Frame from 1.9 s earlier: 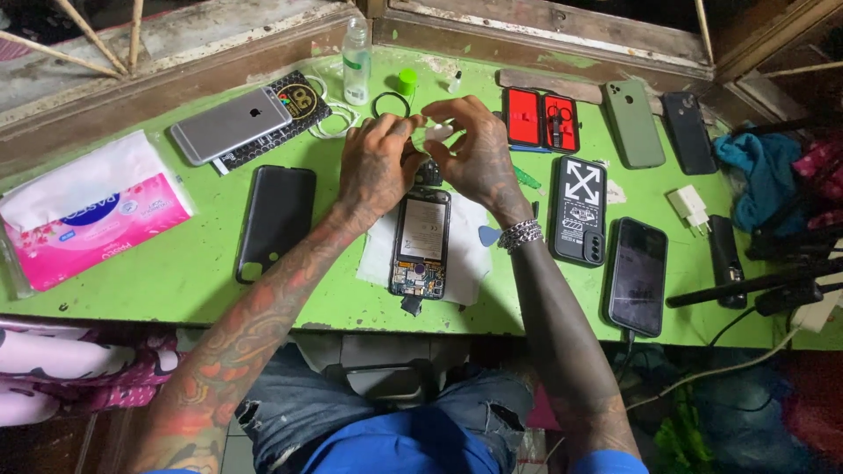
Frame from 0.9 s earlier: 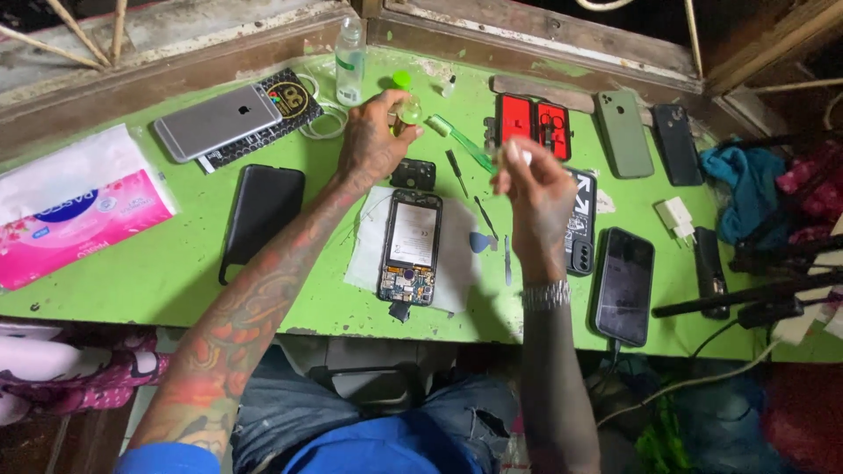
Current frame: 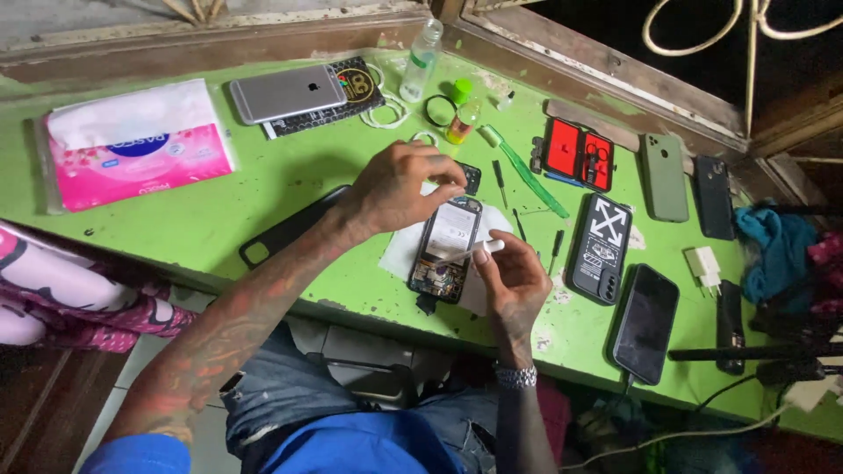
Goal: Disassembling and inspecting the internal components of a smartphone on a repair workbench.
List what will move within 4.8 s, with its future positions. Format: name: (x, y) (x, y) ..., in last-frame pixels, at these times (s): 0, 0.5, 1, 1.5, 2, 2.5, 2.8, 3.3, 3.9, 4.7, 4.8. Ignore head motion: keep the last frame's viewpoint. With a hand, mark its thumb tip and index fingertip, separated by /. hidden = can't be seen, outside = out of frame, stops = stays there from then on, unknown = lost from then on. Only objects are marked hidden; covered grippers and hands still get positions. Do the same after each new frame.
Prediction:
white spray pump cap with tube: (487, 246) (487, 248) (488, 249) (483, 246) (482, 248) (479, 250) (485, 257) (488, 258) (493, 254) (538, 136) (532, 136)
black phone back cover: (290, 232) (290, 232) (290, 232) (307, 182) (291, 188) stops
left hand: (459, 189)/(463, 184) (434, 145)/(434, 142) (332, 201)/(329, 182) (292, 163)/(289, 157) (400, 228)/(404, 226) (410, 250)/(415, 253) (409, 252)/(417, 257) (413, 256)/(415, 256) (414, 256)/(415, 253) (422, 218)/(429, 216) (440, 180)/(448, 164)
right hand: (474, 252)/(491, 232) (478, 251)/(491, 231) (478, 255)/(492, 235) (475, 254)/(493, 233) (470, 254)/(487, 233) (470, 256)/(484, 235) (476, 262)/(488, 240) (478, 264)/(491, 243) (485, 259)/(497, 238) (554, 126)/(548, 118) (549, 129)/(543, 120)

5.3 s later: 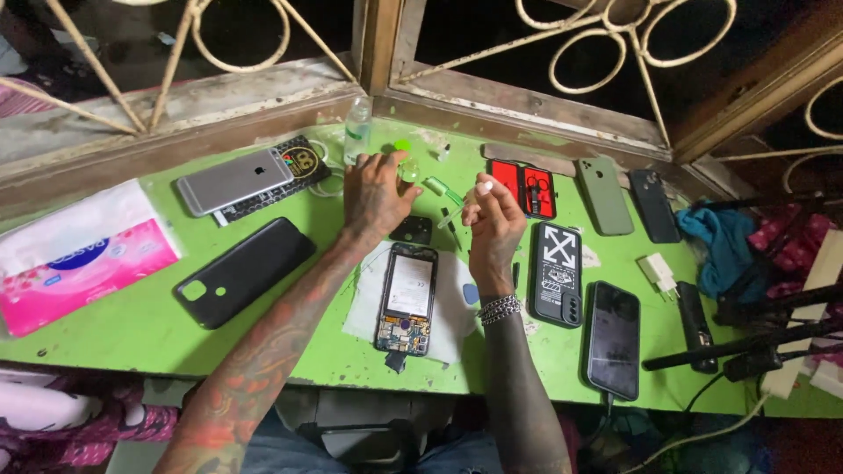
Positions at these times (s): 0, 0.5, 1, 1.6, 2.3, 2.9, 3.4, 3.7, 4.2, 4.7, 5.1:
small clear bottle of yellow liquid: (407, 171) (419, 195) (427, 203) (431, 199) (431, 204) (426, 207) (433, 212) stops
white spray pump cap with tube: (483, 188) (493, 185) (497, 182) (458, 191) (459, 199) (458, 202) (469, 196) stops
left hand: (415, 194)/(403, 159) (415, 211)/(427, 179) (421, 217)/(434, 190) (426, 210)/(437, 179) (425, 215)/(436, 189) (432, 222)/(428, 194) (440, 226)/(447, 193) (437, 223)/(448, 188) (435, 218)/(444, 185) (443, 219)/(444, 189) (444, 219)/(441, 185)
right hand: (482, 188)/(482, 177) (490, 184)/(500, 169) (490, 183)/(504, 168) (450, 196)/(463, 173) (446, 198)/(461, 191) (438, 206)/(452, 192) (451, 195)/(463, 197) (455, 197)/(469, 187) (455, 199)/(460, 189) stops

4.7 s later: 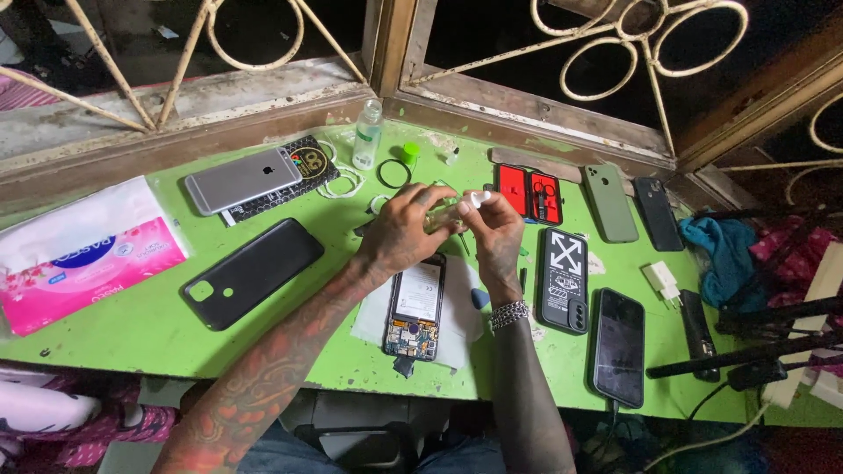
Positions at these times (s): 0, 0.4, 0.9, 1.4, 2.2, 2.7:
small clear bottle of yellow liquid: (443, 216) (441, 215) (439, 211) (410, 179) (416, 185) (414, 191)
white spray pump cap with tube: (478, 199) (474, 197) (471, 204) (417, 162) (423, 166) (425, 169)
green toothbrush: (473, 210) (473, 210) (473, 210) (473, 210) (489, 187) (493, 276)
left hand: (451, 224)/(453, 194) (453, 225)/(450, 191) (450, 225)/(448, 193) (423, 194)/(405, 167) (414, 185)/(387, 143) (398, 285)/(395, 272)
right hand: (458, 204)/(467, 195) (459, 205)/(465, 189) (450, 208)/(465, 195) (491, 218)/(490, 212) (499, 210)/(499, 207) (504, 295)/(507, 289)

